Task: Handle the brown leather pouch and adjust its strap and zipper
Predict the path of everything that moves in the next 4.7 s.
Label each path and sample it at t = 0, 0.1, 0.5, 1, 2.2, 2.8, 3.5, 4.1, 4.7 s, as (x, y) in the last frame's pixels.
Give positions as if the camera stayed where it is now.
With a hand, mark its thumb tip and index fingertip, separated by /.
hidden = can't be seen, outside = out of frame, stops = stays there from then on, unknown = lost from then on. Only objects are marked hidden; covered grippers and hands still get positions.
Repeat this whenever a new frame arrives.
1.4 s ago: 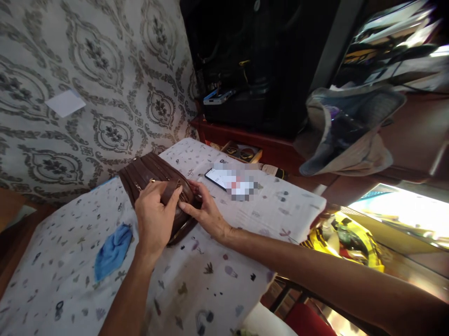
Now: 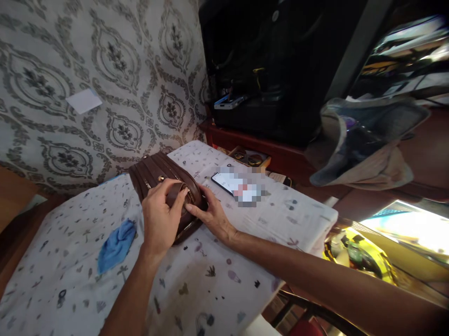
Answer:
left hand: (184, 188)/(184, 187) (184, 188)/(184, 188) (184, 190)/(185, 190) (190, 201)/(198, 198) (156, 218)/(164, 214) (160, 221)/(168, 221) (189, 199)/(193, 198) (190, 199)/(192, 202) (191, 199)/(192, 203)

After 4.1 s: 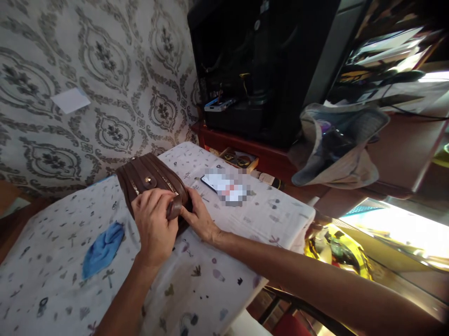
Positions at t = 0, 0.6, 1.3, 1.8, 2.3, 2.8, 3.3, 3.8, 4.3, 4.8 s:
left hand: (176, 199)/(178, 202) (176, 200)/(177, 204) (155, 217)/(152, 213) (144, 221)/(151, 217) (146, 221)/(151, 220) (146, 222)/(151, 220) (147, 222)/(152, 222) (147, 224)/(154, 224) (149, 227)/(156, 229) (152, 230)/(159, 232)
right hand: (172, 205)/(178, 187) (173, 205)/(178, 187) (164, 216)/(176, 184) (163, 218)/(177, 184) (162, 214)/(177, 186) stops

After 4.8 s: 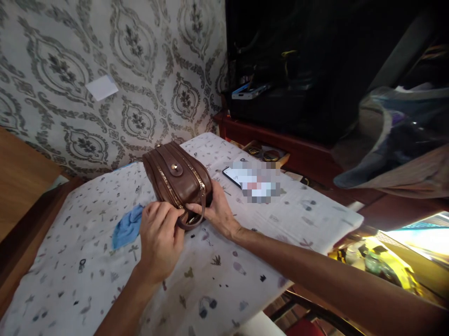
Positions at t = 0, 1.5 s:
left hand: (177, 216)/(184, 218) (203, 186)/(204, 187)

